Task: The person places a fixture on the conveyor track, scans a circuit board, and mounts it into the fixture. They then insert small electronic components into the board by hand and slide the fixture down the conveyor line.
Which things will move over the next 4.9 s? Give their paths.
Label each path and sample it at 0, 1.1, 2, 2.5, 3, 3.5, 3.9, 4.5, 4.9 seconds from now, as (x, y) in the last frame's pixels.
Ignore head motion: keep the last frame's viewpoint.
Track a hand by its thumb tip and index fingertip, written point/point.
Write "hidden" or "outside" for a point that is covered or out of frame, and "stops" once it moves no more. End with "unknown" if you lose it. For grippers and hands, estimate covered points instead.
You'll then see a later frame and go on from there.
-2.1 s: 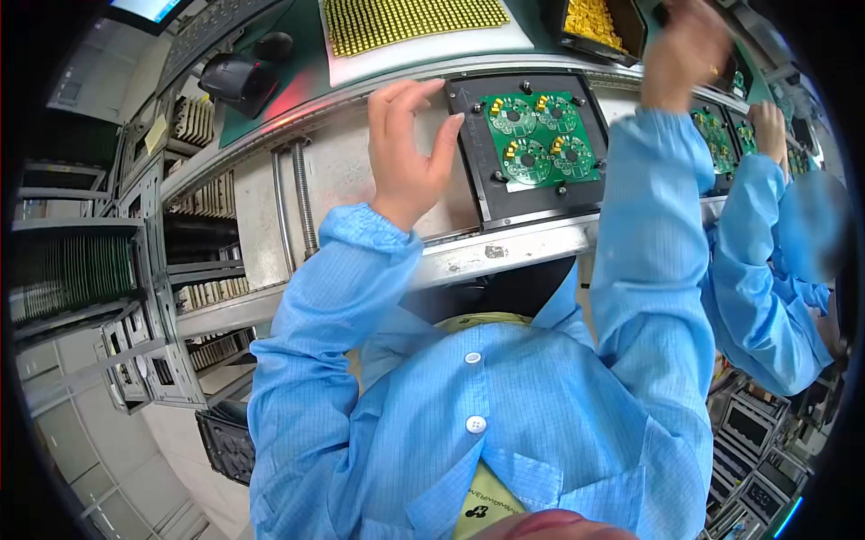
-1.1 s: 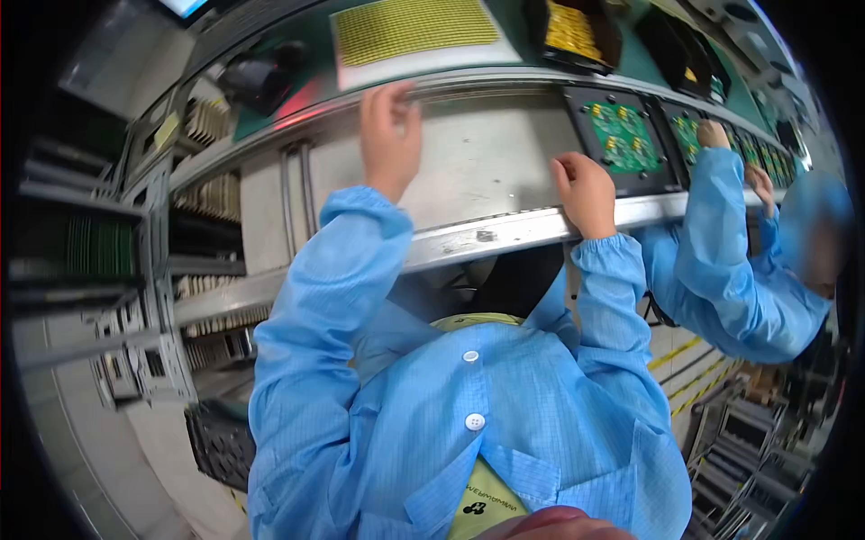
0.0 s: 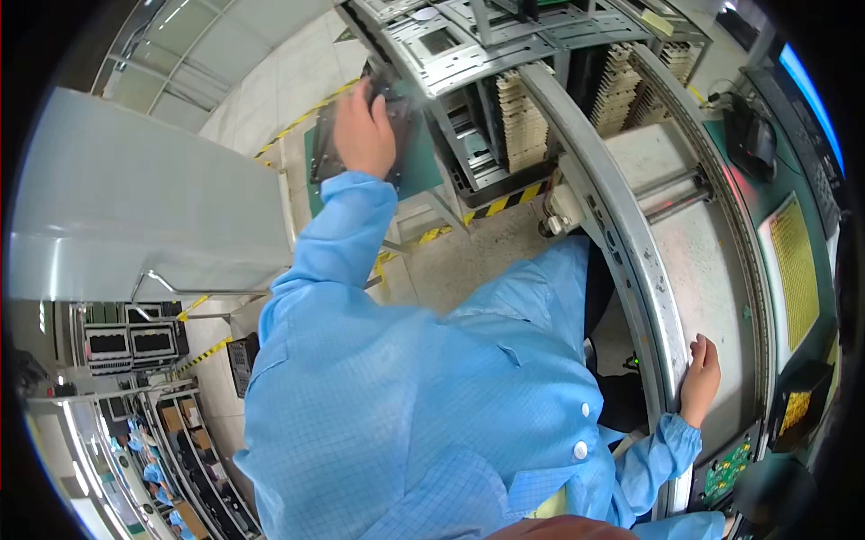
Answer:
black fixture with cutouts and clamps: (365, 128) (710, 252) (704, 235) (707, 242) (710, 247) (715, 250) (716, 255) (719, 270) (729, 276)
black fixture with cutouts and clamps: hidden (407, 131) (347, 119) (342, 122) (347, 125) (372, 158) (386, 142) stops
left hand: (382, 99)/(368, 80) (664, 205)/(671, 185) (348, 139)/(348, 117) (374, 152)/(372, 129) (352, 160)/(365, 131) (326, 154)/(318, 164) (357, 214)/(356, 217) (363, 224)/(372, 214) (530, 144)/(533, 134)
right hand: (703, 341)/(700, 338) (711, 316)/(717, 304) (638, 201)/(643, 177) (643, 207)/(643, 190) (644, 205)/(643, 192) (642, 205)/(643, 193) (641, 204)/(644, 194) (645, 213)/(651, 202) (643, 226)/(656, 209)

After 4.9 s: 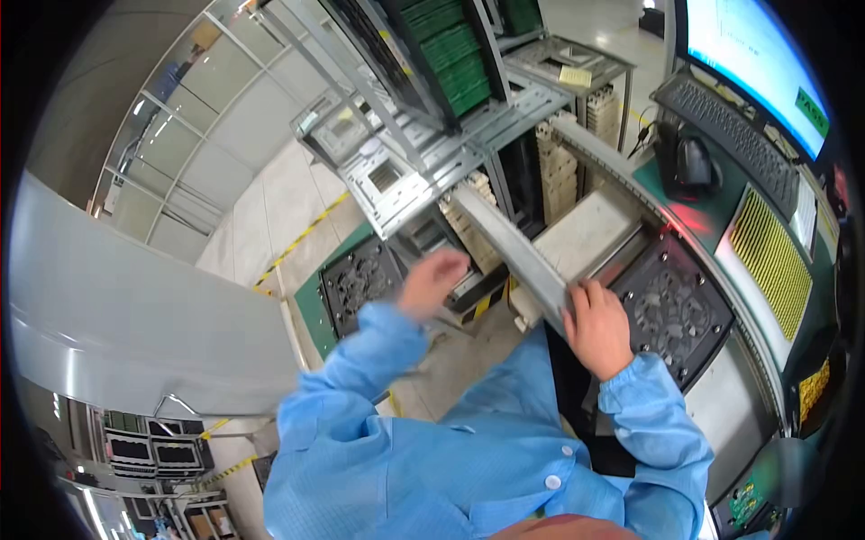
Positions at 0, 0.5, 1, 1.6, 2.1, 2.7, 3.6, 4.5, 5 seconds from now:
green circuit board: hidden hidden (649, 203) (688, 224) (688, 215) (680, 203) (684, 248) (698, 218) (695, 213)
left hand: (461, 270)/(464, 260) (407, 2)/(404, 8) (608, 191)/(621, 193) (649, 208)/(657, 208) (648, 204)/(658, 202) (651, 213)/(664, 208) (652, 246)/(669, 248) (661, 197)/(667, 194) (657, 197)/(666, 190)
right hand: (567, 309)/(575, 291) (574, 295)/(585, 297) (671, 283)/(671, 255) (707, 237)/(707, 232) (710, 224)/(704, 221) (707, 198)/(699, 202) (701, 213)/(707, 228) (712, 199)/(712, 211) (721, 207)/(717, 211)

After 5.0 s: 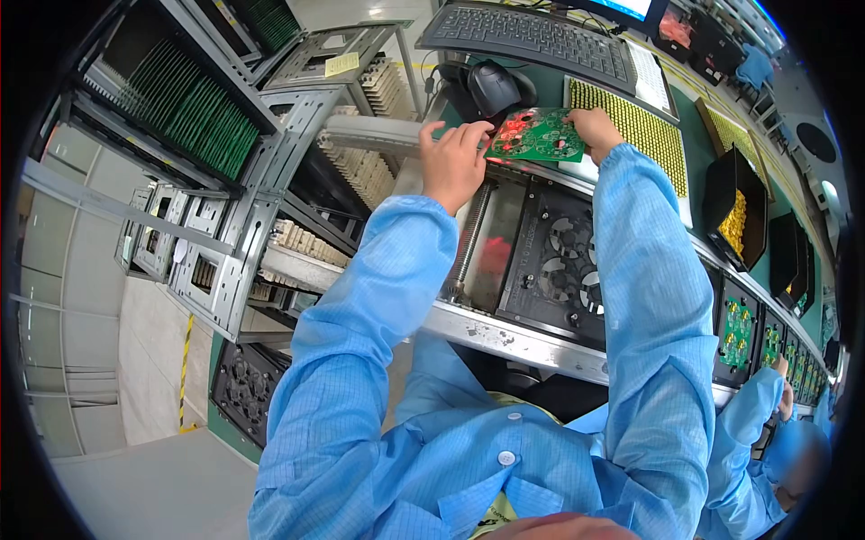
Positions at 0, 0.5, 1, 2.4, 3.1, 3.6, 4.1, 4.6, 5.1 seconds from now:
green circuit board: (535, 136) (526, 129) (577, 155) (585, 266) (591, 268) (584, 266) stops
left hand: (483, 146)/(491, 133) (485, 146)/(491, 140) (482, 145)/(487, 133) (558, 234)/(554, 192) (564, 226)/(565, 217) (599, 231)/(605, 214) (598, 237)/(606, 226) (552, 297)/(557, 284) (596, 322)/(618, 309)
right hand: (564, 116)/(560, 121) (559, 104)/(580, 110) (601, 125)/(605, 127) (589, 287)/(605, 239) (576, 304)/(578, 255) (638, 256)/(649, 243) (643, 258)/(644, 251) (631, 287)/(635, 278) (623, 320)/(635, 311)

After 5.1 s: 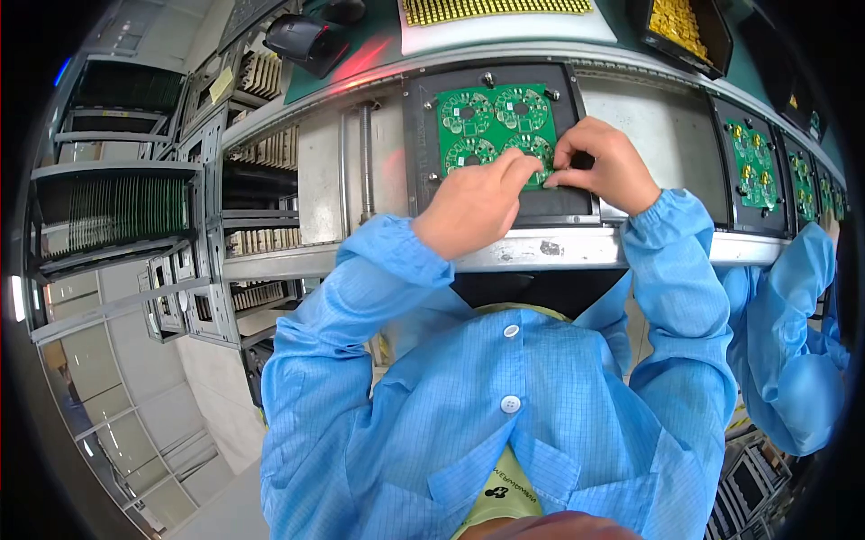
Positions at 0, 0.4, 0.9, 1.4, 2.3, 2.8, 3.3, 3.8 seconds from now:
small yellow-topped cylindrical component: hidden hidden hidden (438, 27) (486, 99) (474, 99) (479, 103) (499, 95)
small yellow-topped cylindrical component: hidden hidden hidden hidden (579, 79) (578, 79) (570, 82) (506, 142)
small yellow-topped cylindrical component: hidden hidden hidden hidden (587, 103) (596, 101) (570, 121) (540, 145)
left hand: (512, 197)/(531, 170) (439, 56)/(437, 40) (428, 25)/(425, 21) (430, 29)/(433, 31) (477, 103)/(476, 96) (472, 101)/(470, 93) (474, 106)/(476, 98) (407, 96)/(419, 82)
right hand: (554, 181)/(566, 164) (538, 186)/(552, 163) (582, 16)/(577, 10) (583, 6)/(585, 6) (586, 74)/(566, 81) (589, 74)/(569, 73) (573, 83)/(560, 74) (507, 150)/(505, 140)

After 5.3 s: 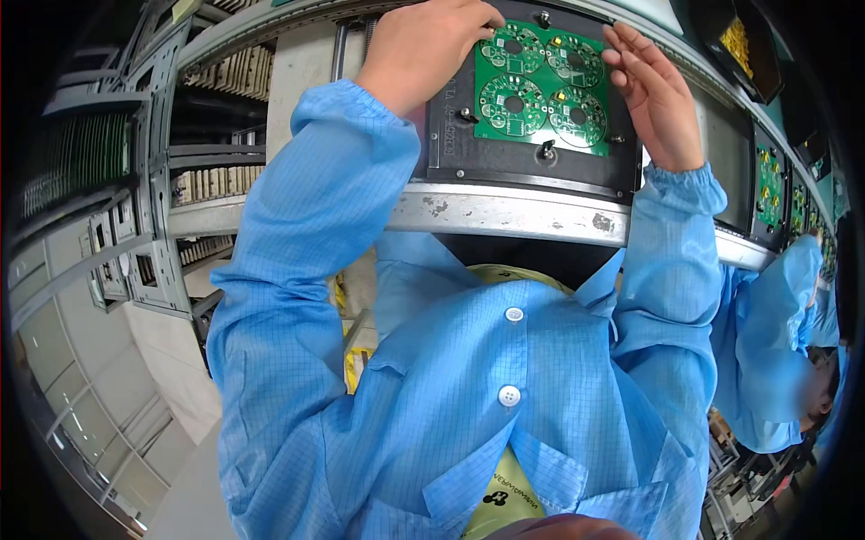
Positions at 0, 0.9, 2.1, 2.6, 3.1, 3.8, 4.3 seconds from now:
small yellow-topped cylindrical component: hidden (627, 43) hidden hidden (585, 103) stops

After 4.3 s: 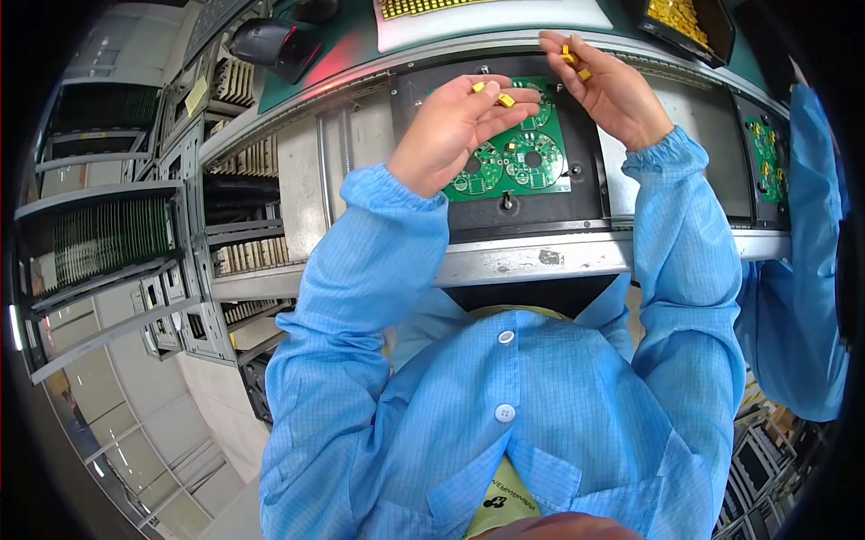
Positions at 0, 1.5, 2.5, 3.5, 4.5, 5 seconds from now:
small yellow box components: (495, 94) (497, 95) (516, 94) (488, 88) (497, 139) (510, 148)
small yellow box components: (574, 63) (588, 68) (592, 75) (565, 80) (611, 93) (612, 102)
left hand: (496, 79)/(514, 83) (505, 100)/(504, 87) (505, 96)/(504, 90) (491, 92)/(496, 77) (526, 148)/(529, 137) (533, 150)/(537, 140)
right hand: (576, 42)/(548, 39) (576, 37)/(565, 39) (576, 38)/(569, 42) (541, 85)/(541, 78) (606, 75)/(586, 61) (606, 72)/(581, 64)

